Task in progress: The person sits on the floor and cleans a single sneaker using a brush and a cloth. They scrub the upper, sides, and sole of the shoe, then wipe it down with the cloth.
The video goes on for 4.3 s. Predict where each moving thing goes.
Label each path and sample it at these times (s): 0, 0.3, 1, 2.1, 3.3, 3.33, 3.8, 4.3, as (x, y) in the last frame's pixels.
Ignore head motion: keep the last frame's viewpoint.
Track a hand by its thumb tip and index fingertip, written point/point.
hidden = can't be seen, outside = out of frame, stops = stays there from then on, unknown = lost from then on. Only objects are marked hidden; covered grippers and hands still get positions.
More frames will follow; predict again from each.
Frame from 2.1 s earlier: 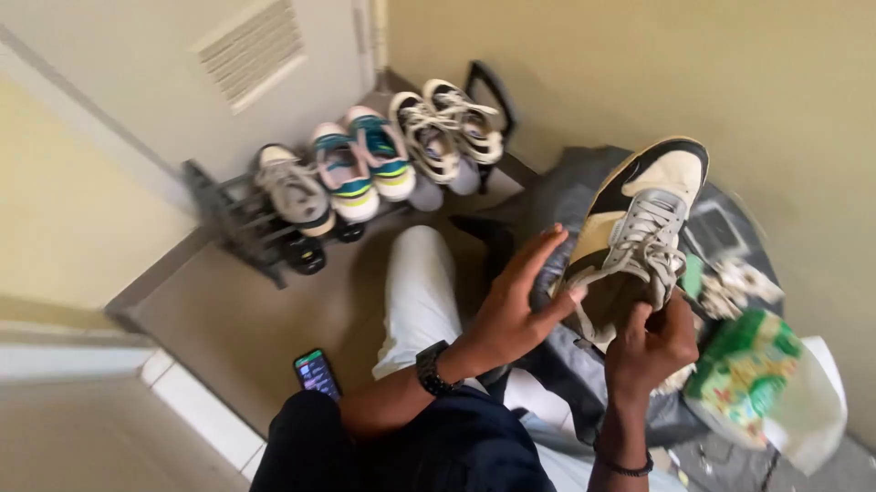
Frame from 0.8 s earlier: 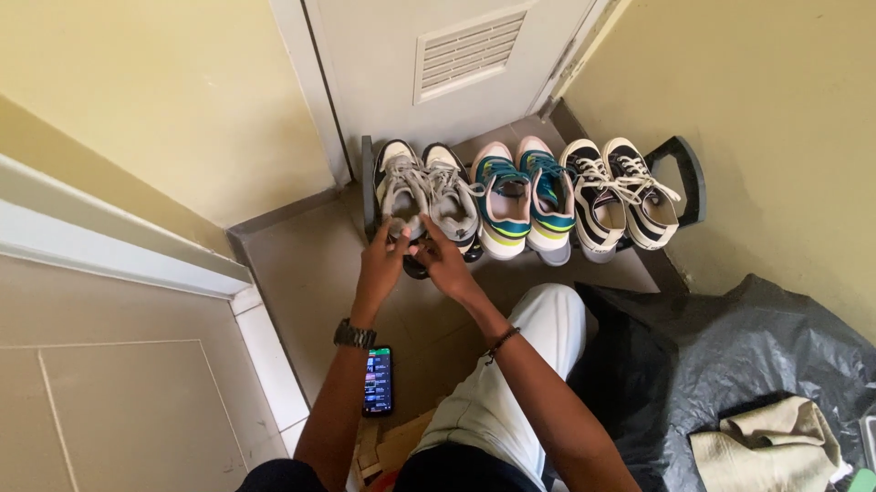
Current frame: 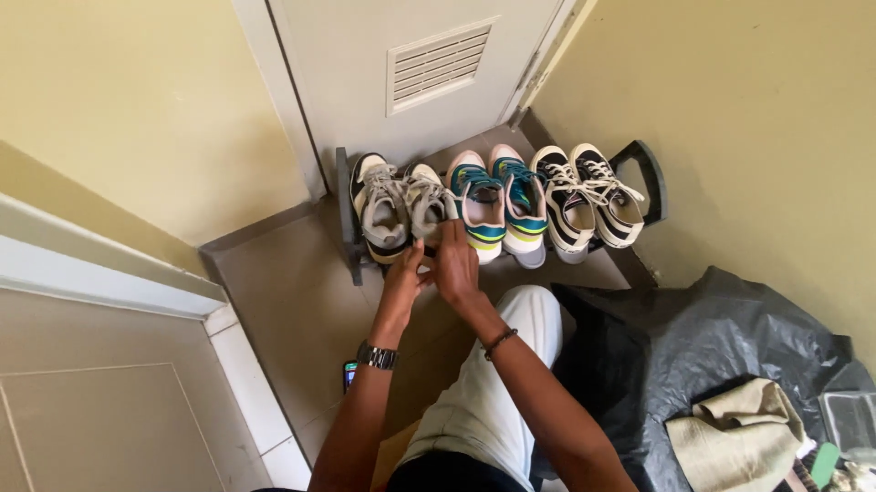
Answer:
grey, cream and black sneaker: (428, 208) (439, 219) (670, 324) (737, 430) (737, 452) (739, 454) (751, 461) (760, 465)
brown wooden shoe brush: hidden (859, 486) (859, 486) outside outside outside outside outside
beige cloth: (739, 436) (739, 436) (739, 384) (790, 357) stops
left hand: (422, 233)/(420, 238) (457, 240)/(414, 230) (678, 367)/(663, 324) (770, 448)/(750, 407) (758, 471)/(750, 416) (766, 475)/(761, 420) (781, 488)/(810, 453) outside/(813, 456)
right hand: (434, 258)/(437, 230) (458, 289)/(452, 281) (755, 434)/(777, 428) outside outside outside outside outside

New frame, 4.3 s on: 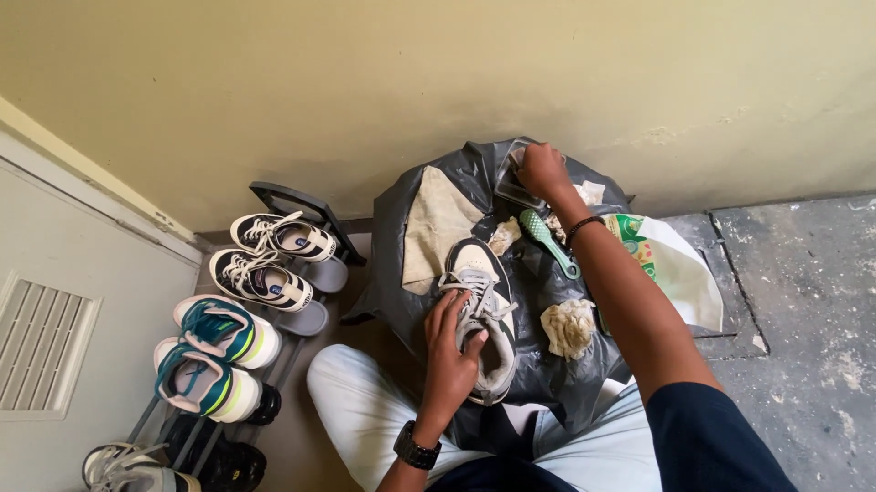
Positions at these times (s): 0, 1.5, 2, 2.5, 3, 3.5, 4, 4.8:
grey, cream and black sneaker: (480, 318) (489, 314) (485, 307) (515, 306) (493, 285) (496, 275) (493, 279) (487, 272)
brown wooden shoe brush: (519, 164) (487, 249) (491, 262) (531, 257) (507, 280) (501, 264) (489, 275) (495, 265)
left hand: (484, 329)/(471, 293) (480, 317)/(483, 323) (479, 281)/(492, 285) (491, 292)/(513, 292) (448, 279)/(487, 263) (445, 280)/(482, 267) (434, 278)/(491, 263) (421, 270)/(483, 249)
right hand: (530, 170)/(529, 177) (496, 282)/(485, 237) (494, 285)/(489, 256) (544, 270)/(535, 243) (518, 288)/(512, 264) (494, 253)/(501, 291) (502, 280)/(486, 264) (509, 266)/(483, 247)

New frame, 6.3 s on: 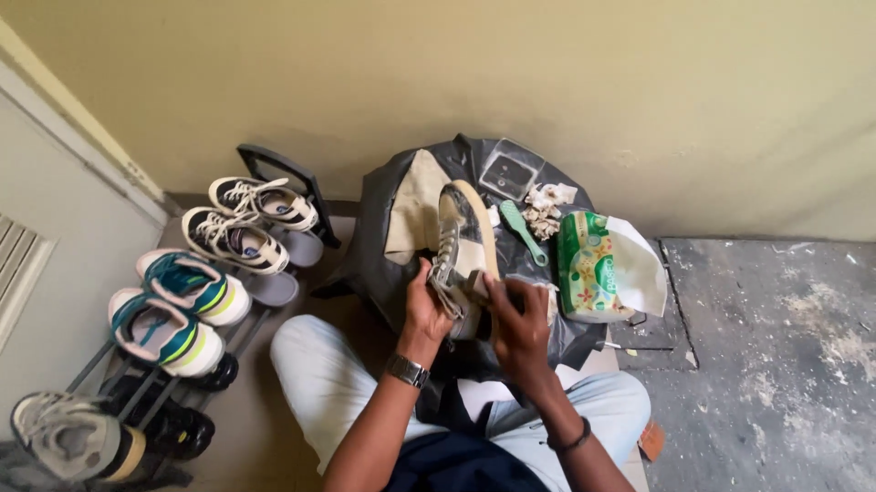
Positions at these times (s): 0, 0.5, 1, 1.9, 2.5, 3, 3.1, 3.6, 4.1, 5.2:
grey, cream and black sneaker: (465, 253) (472, 285) (474, 275) (472, 275) (468, 267) (466, 269) (468, 263) (469, 264) (462, 259) (467, 271)
brown wooden shoe brush: (483, 287) (484, 218) (494, 292) (487, 269) (495, 292) (490, 221) (497, 255) (486, 299) (470, 242) (490, 207)
left hand: (430, 251)/(461, 250) (437, 260)/(461, 266) (445, 265)/(473, 264) (446, 256)/(467, 257) (468, 308)/(465, 306) (472, 307)/(471, 311) (473, 305)/(471, 309) (467, 306)/(469, 301) (459, 304)/(466, 301) (456, 307)/(454, 289)
right hand: (497, 302)/(488, 279) (490, 233)/(486, 203) (514, 320)/(502, 279) (500, 287)/(490, 256) (489, 313)/(503, 278) (485, 238)/(496, 206) (489, 273)/(500, 238) (475, 315)/(488, 283) (463, 261)/(470, 230) (491, 217)/(497, 194)

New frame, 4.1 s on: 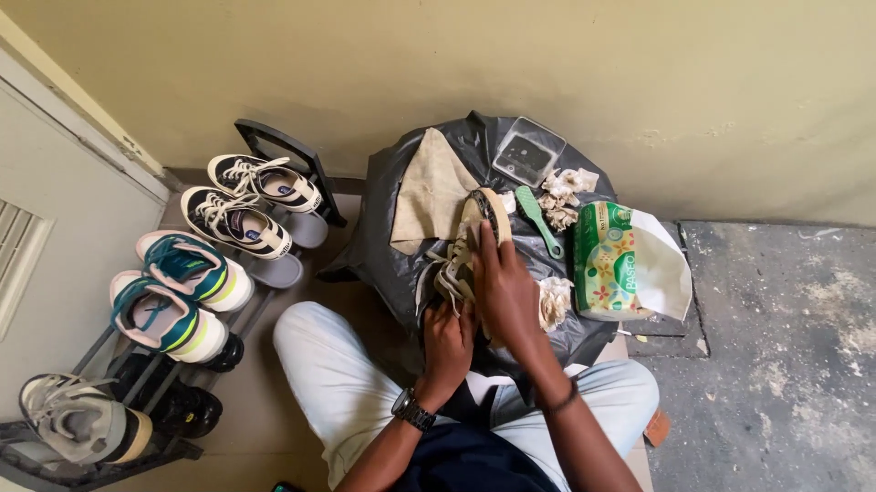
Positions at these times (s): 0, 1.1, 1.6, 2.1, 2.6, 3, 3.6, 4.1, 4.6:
grey, cream and black sneaker: (472, 256) (477, 266) (483, 265) (507, 264) (528, 254) (518, 223) (519, 230) (495, 242) (477, 245)
brown wooden shoe brush: (482, 238) (504, 196) (521, 336) (607, 270) (605, 231) (542, 282) (542, 262) (528, 270) (516, 285)
left hand: (468, 304)/(476, 300) (465, 305)/(463, 284) (483, 331)/(470, 310) (515, 293)/(501, 258) (524, 262)/(534, 230) (484, 226)/(498, 199) (491, 232)/(498, 232) (464, 219)/(475, 214) (439, 219)/(452, 215)
right hand: (473, 257)/(482, 225) (504, 207)/(512, 181) (511, 359)/(532, 327) (593, 292)/(628, 250) (588, 245)/(632, 202) (527, 311)/(553, 273) (528, 286)/(553, 251) (516, 296)/(537, 266) (507, 306)/(531, 274)

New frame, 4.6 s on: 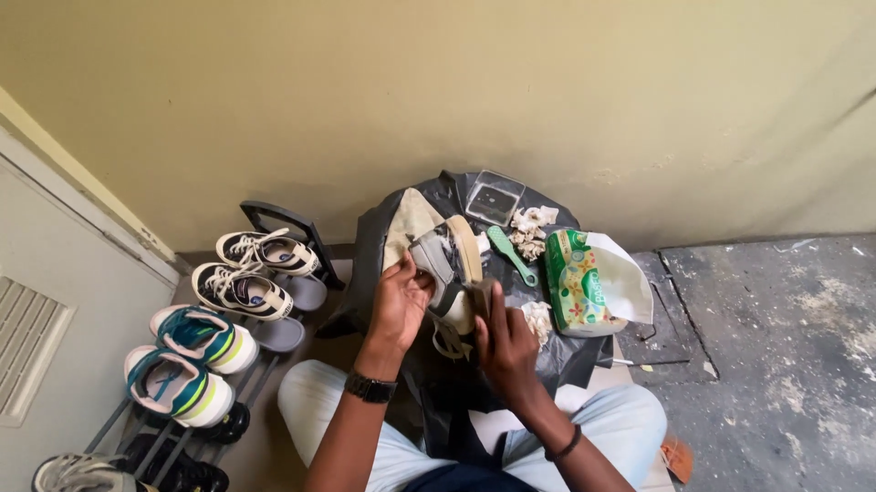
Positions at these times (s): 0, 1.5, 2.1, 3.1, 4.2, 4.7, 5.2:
grey, cream and black sneaker: (448, 273) (448, 265) (448, 266) (453, 285) (449, 294) (443, 267) (445, 263)
brown wooden shoe brush: (483, 301) (475, 240) (474, 285) (454, 222) (440, 228) (460, 289) (458, 263)
left hand: (412, 254)/(424, 251) (413, 243)/(435, 263) (410, 241)/(431, 266) (428, 232)/(419, 221) (419, 280)/(435, 270) (390, 268)/(430, 243) (414, 249)/(443, 233)
right hand: (479, 321)/(493, 289) (468, 259)/(482, 227) (471, 302)/(482, 273) (447, 239)/(454, 205) (440, 245)/(444, 207) (462, 312)/(464, 280) (454, 282)/(463, 250)

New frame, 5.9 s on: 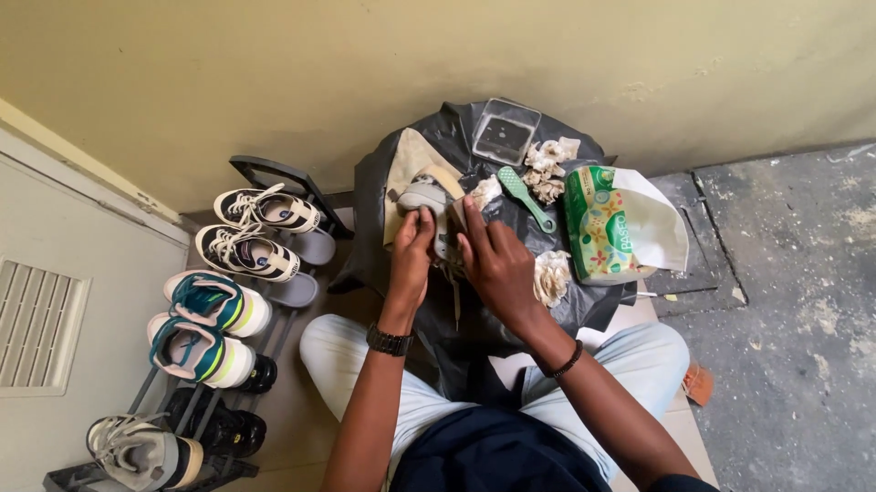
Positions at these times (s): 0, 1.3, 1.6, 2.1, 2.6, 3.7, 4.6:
grey, cream and black sneaker: (437, 219) (445, 249) (438, 243) (448, 248) (457, 261) (465, 267) (466, 264)
brown wooden shoe brush: (461, 215) (497, 262) (444, 215) (524, 308) (537, 260) (517, 236) (490, 258)
left hand: (433, 204)/(426, 197) (418, 213)/(419, 216) (412, 208)/(411, 210) (414, 210)/(412, 234) (435, 258)/(421, 226) (452, 243)/(448, 243) (464, 238)/(458, 244)
right hand: (461, 234)/(466, 203) (496, 280)/(495, 250) (446, 228)/(440, 201) (524, 327)/(526, 301) (539, 279)/(547, 246) (510, 252)/(517, 225) (490, 273)/(492, 245)

